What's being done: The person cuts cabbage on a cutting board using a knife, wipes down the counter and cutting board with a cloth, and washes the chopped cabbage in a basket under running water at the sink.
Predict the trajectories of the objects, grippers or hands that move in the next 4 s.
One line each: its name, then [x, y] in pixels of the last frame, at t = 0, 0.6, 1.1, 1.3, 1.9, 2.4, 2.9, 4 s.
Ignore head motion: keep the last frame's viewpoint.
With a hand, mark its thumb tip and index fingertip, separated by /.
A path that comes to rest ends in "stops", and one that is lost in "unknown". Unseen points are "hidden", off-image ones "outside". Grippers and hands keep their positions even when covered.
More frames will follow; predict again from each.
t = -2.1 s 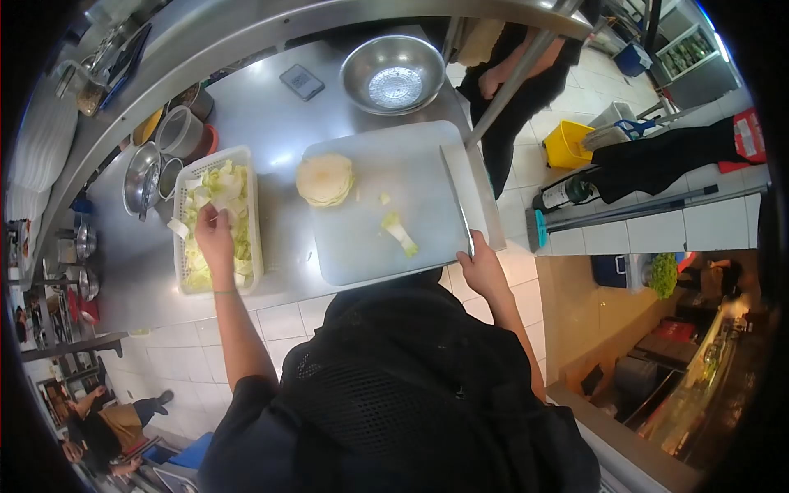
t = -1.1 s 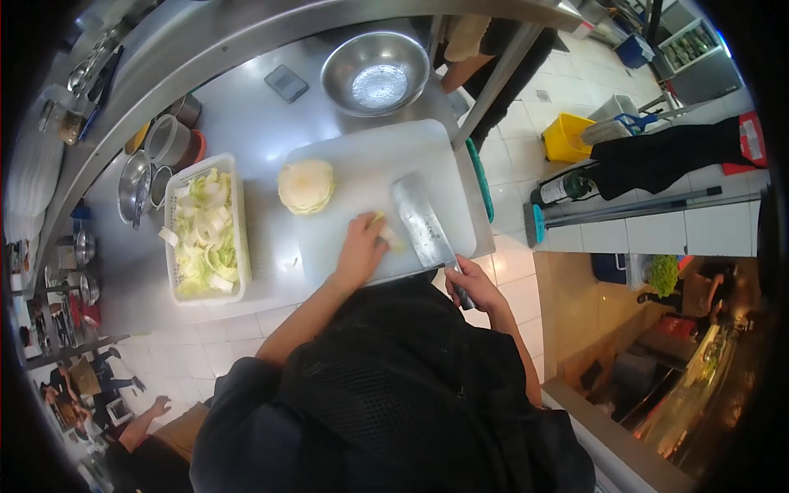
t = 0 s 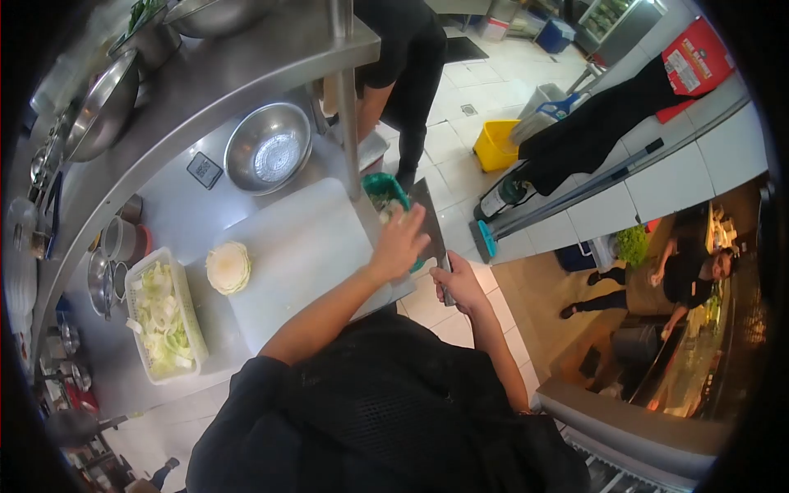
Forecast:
steel cleaver: [432, 232] [394, 251] [344, 258] [342, 259] [340, 258] [340, 260] [340, 260] [335, 281]
round cabbage base with core: [228, 267] [228, 267] [252, 267] [283, 292] [282, 292] [295, 281] [296, 282] [308, 279]
left hand: [421, 234]/[415, 206] [255, 223]/[244, 215] [257, 282]/[238, 260] [291, 314]/[290, 289] [285, 315]/[271, 270] [310, 302]/[274, 270] [292, 309]/[290, 269] [313, 296]/[298, 257]
right hand: [432, 269]/[435, 265] [414, 305]/[411, 289] [371, 306]/[369, 284] [369, 306]/[366, 283] [366, 304]/[363, 278] [364, 306]/[362, 282] [362, 307]/[361, 282] [356, 323]/[359, 308]

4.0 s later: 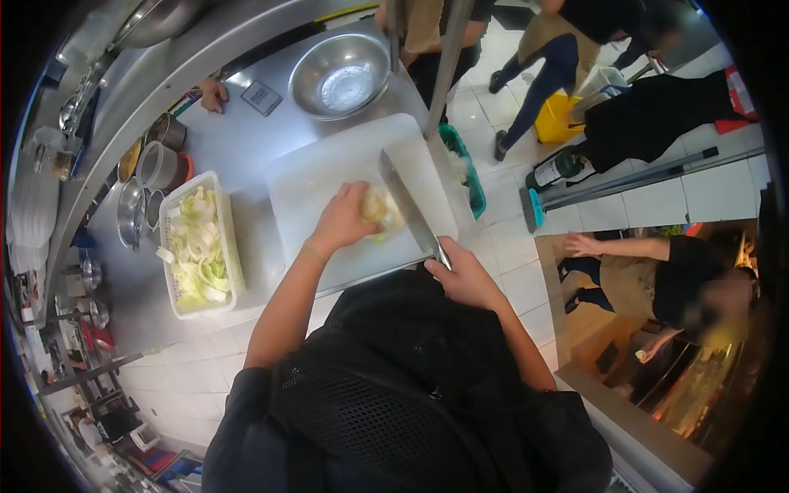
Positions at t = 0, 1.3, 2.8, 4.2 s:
steel cleaver: [412, 213] [393, 196] [425, 178] [424, 183]
round cabbage base with core: [376, 211] [355, 211] [298, 217] [300, 212]
pale green cabbage wedge: hidden [365, 220] [365, 220] [291, 224]
left hand: [378, 229]/[367, 187] [360, 227]/[341, 192] [333, 212]/[320, 181] [315, 221]/[306, 204]
right hand: [429, 261]/[433, 245] [408, 245]/[416, 228] [431, 225]/[439, 208] [430, 236]/[439, 215]

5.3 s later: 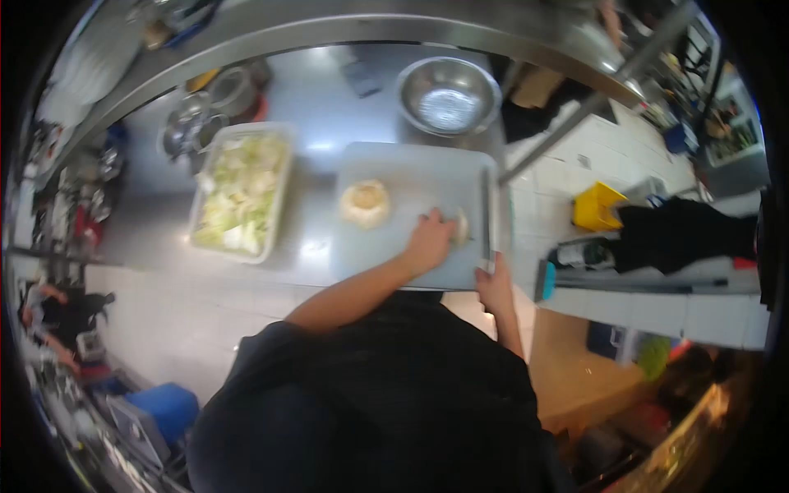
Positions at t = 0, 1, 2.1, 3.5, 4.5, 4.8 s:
steel cleaver: [487, 222] [486, 223] [490, 223] [490, 225] [482, 247] [485, 266]
layered cabbage wedge: [461, 227] [461, 227] [439, 200] [433, 233] [417, 229] [413, 241]
left hand: [445, 239]/[448, 229] [250, 193]/[236, 183] [438, 199]/[441, 195] [436, 224]/[441, 217] [411, 227]/[419, 222] [404, 238]/[413, 231]
right hand: [481, 270]/[491, 256] [482, 269]/[492, 256] [483, 270]/[492, 256] [484, 269]/[493, 255] [484, 296]/[491, 279] [497, 310]/[495, 305]

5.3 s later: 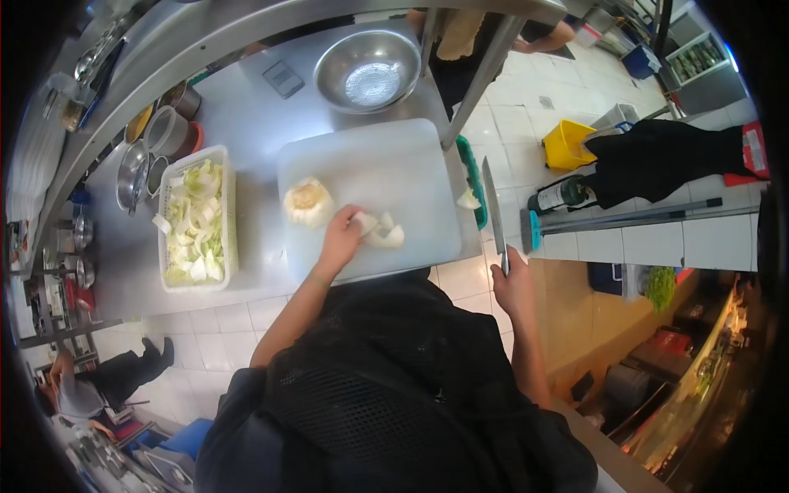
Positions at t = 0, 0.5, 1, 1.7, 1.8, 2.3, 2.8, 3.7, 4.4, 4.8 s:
steel cleaver: [496, 216] [486, 217] [444, 219] [432, 220] [432, 219] [431, 216] [433, 217] [386, 236] [431, 220] [417, 220]
round cabbage base with core: [308, 202] [308, 202] [308, 202] [308, 202] [308, 202] [308, 202] [308, 202] [308, 202] [375, 215] [377, 214]
layered cabbage wedge: [365, 223] [361, 224] [367, 232] [332, 205] [246, 202] hidden hidden hidden hidden hidden
small white cabbage bits: [390, 233] [390, 233] [390, 233] [390, 233] [390, 233] [390, 233] [370, 221] hidden hidden hidden
left hand: [359, 221]/[367, 214] [355, 221]/[362, 211] [360, 237]/[370, 225] [333, 217]/[321, 207] [256, 209]/[240, 205] [272, 218]/[253, 203] [390, 234]/[397, 223] [283, 220]/[273, 190] [374, 240]/[368, 194] [379, 234]/[370, 190]
right hand: [493, 268]/[502, 248] [491, 268]/[499, 248] [457, 275]/[464, 255] [449, 272]/[456, 250] [448, 272]/[455, 250] [446, 270]/[453, 256] [445, 268]/[451, 255] [425, 278]/[429, 270] [439, 268]/[445, 256] [431, 270]/[433, 260]

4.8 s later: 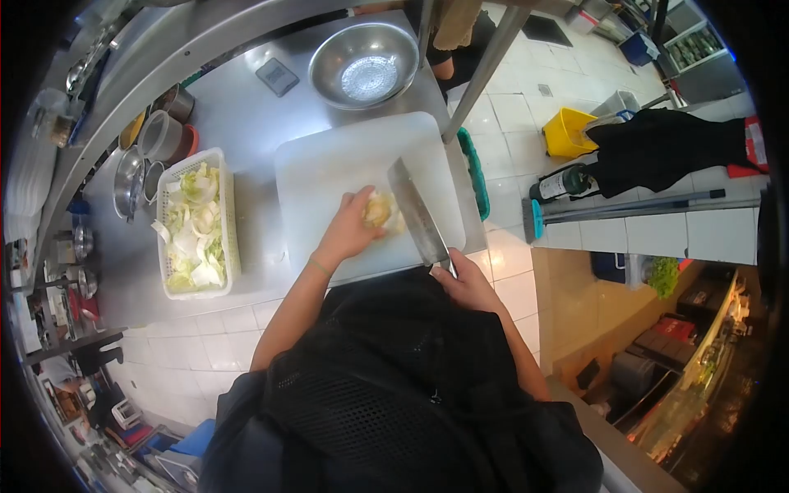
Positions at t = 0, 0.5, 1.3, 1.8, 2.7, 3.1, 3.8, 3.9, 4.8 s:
steel cleaver: [420, 219] [401, 199] [405, 210] [390, 218] [409, 157] [397, 165] stops
round cabbage base with core: [378, 212] [380, 211] [359, 220] [358, 222] [313, 225] [327, 219] [307, 229] stops
thin outer cabbage scrap: hidden hidden hidden hidden hidden hidden [386, 190] [391, 163] [467, 174]
left hand: [382, 232]/[371, 188] [380, 234]/[374, 188] [356, 236]/[341, 203] [356, 237]/[345, 204] [316, 242]/[308, 212] [329, 233]/[324, 202] [346, 225]/[328, 196] [367, 224]/[356, 195] [377, 218]/[368, 193]
right hand: [436, 268]/[437, 257] [406, 249]/[413, 238] [418, 264]/[425, 252] [412, 269]/[422, 260] [436, 203]/[441, 180] [386, 233]/[364, 191] [387, 197]/[378, 183] [395, 174]/[392, 156] [464, 177]/[469, 165]

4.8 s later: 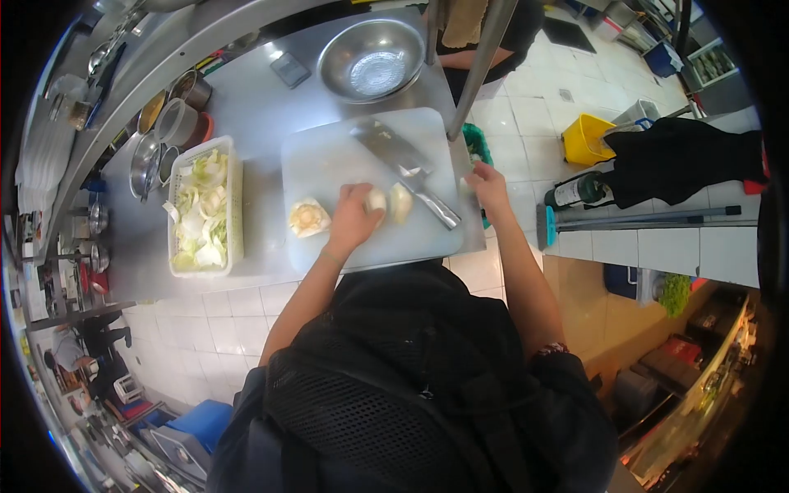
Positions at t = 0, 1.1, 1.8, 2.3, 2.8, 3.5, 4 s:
steel cleaver: [403, 166] [403, 166] [397, 159] [410, 165] [440, 198] [432, 186] [423, 191]
bunch of pale cabbage slices: [376, 201] [381, 215] [366, 213] [393, 196] [375, 194] [384, 200] [377, 202]
left hand: [375, 211]/[368, 185] [376, 218]/[377, 208] [282, 204]/[269, 189] [392, 206]/[393, 179] [364, 189]/[370, 165] [397, 215]/[403, 207] [410, 220]/[418, 209]
right hand: [468, 176]/[475, 164] [385, 215]/[387, 203] [413, 206]/[414, 189] [443, 215]/[441, 193] [446, 247]/[454, 245] [449, 248]/[456, 226] [444, 244]/[450, 229]

